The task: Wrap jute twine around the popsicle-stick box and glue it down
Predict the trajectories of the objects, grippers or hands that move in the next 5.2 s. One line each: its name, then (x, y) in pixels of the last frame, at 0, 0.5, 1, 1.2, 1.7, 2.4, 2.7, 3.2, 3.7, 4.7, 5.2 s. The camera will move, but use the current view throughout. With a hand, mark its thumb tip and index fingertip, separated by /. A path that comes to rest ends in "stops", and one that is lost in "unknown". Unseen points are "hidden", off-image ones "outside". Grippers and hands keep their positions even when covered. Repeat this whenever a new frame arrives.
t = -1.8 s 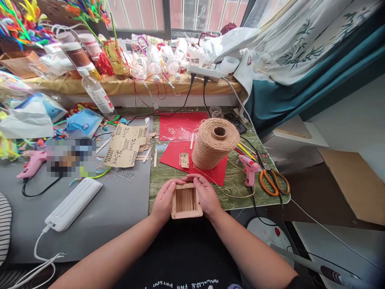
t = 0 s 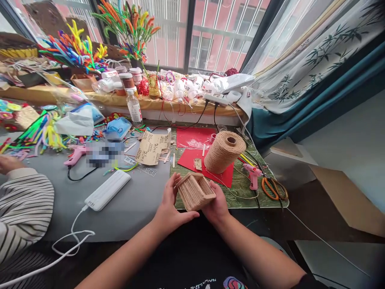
popsicle-stick box: (195, 192) (211, 196) (212, 179) (208, 171) (209, 178) (206, 182) (205, 182) (205, 181) (202, 176) (195, 175) (195, 176)
left hand: (197, 215)/(177, 176) (215, 215)/(200, 178) (211, 194)/(209, 163) (207, 186)/(205, 158) (200, 172)/(203, 167) (201, 171)/(198, 172) (197, 174)/(196, 168) (197, 170)/(196, 169) (172, 146)/(172, 154) (186, 188)/(190, 163) (187, 189)/(190, 162)
right hand: (209, 180)/(197, 179) (222, 189)/(214, 182) (213, 174)/(206, 172) (222, 171)/(208, 169) (221, 173)/(206, 171) (221, 176)/(203, 173) (222, 177)/(202, 175) (222, 174)/(202, 173) (218, 172)/(202, 174) (200, 190)/(203, 162) (199, 190)/(204, 163)

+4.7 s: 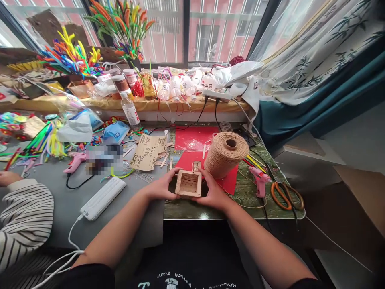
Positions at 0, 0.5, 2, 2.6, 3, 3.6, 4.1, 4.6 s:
popsicle-stick box: (189, 184) (188, 179) (184, 168) (182, 179) (185, 182) stops
left hand: (178, 198)/(184, 170) (180, 199)/(183, 168) (176, 183)/(181, 167) (177, 177)/(183, 173) (177, 175)/(184, 174) (177, 176)/(183, 176) (175, 187)/(182, 172) (177, 207)/(182, 170)
right hand: (194, 201)/(198, 169) (194, 199)/(199, 169) (195, 194)/(198, 172) (198, 192)/(196, 180) (192, 206)/(193, 173) (192, 205)/(193, 173) (230, 180)/(244, 168) (214, 169)/(231, 153)

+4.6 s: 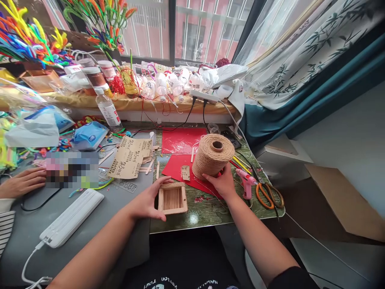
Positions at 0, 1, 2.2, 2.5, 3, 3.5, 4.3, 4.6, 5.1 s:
pink hot glue gun: (247, 181) (252, 180) (244, 180) (245, 178) (245, 178) (245, 178) (248, 174) (246, 171) (245, 172)
left hand: (165, 221)/(169, 177) (159, 180)/(159, 179) (160, 179)/(158, 180) (160, 179)/(159, 179) (169, 193)/(172, 191) (201, 206)/(203, 207) (191, 210)/(199, 212) (198, 214)/(206, 217) (215, 231)/(219, 233)
right hand: (204, 174)/(220, 156) (248, 190)/(255, 186) (243, 196)/(244, 182) (247, 192)/(246, 185) (254, 183)/(256, 181) (246, 190)/(252, 186) (249, 182)/(249, 181) (246, 180)/(248, 180) (224, 196)/(214, 196)

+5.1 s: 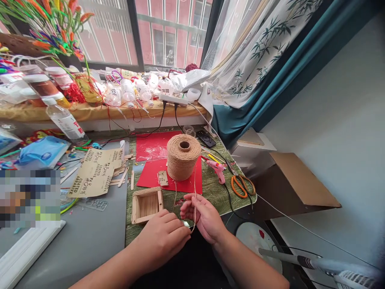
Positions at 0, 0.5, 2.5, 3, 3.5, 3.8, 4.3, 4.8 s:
spool of jute twine: (182, 157) (186, 157) (149, 136) (144, 135) (143, 134) (146, 136) (141, 136) (149, 134)
left hand: (186, 236)/(190, 236) (188, 170)/(188, 149) (159, 116)/(153, 117) (154, 127)/(145, 120) (153, 127)/(145, 121) (155, 121)/(145, 121) (155, 123)/(144, 119) (150, 131)/(148, 123)
right hand: (194, 197)/(186, 200) (194, 195)/(190, 197) (246, 261)/(245, 268) (201, 201)/(200, 201) (153, 145)/(157, 142) (163, 150)/(165, 149) (208, 214)/(209, 221) (209, 212)/(214, 217)

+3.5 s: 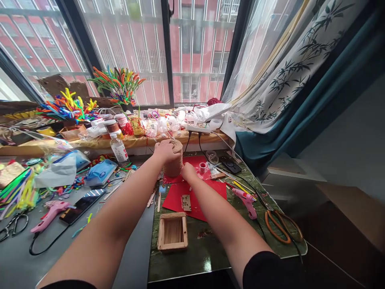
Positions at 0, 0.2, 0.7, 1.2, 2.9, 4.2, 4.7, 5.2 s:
left hand: (181, 153)/(175, 148) (184, 149)/(175, 148) (183, 150)/(174, 147) (179, 157)/(178, 150) (189, 150)/(180, 146) (190, 146)/(180, 145) (190, 150)/(178, 146) (187, 152)/(178, 147)
right hand: (180, 168)/(183, 166) (188, 174)/(190, 173) (239, 256)/(241, 266) (240, 252)/(246, 261) (239, 284)/(230, 269) (216, 225)/(216, 235) (220, 234)/(215, 230) (184, 177)/(186, 174)

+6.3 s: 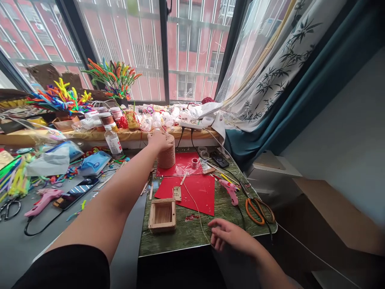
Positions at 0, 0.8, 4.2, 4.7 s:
right hand: (212, 232)/(210, 231) (179, 168)/(181, 166) (218, 231)/(210, 234) (211, 212)/(210, 212)

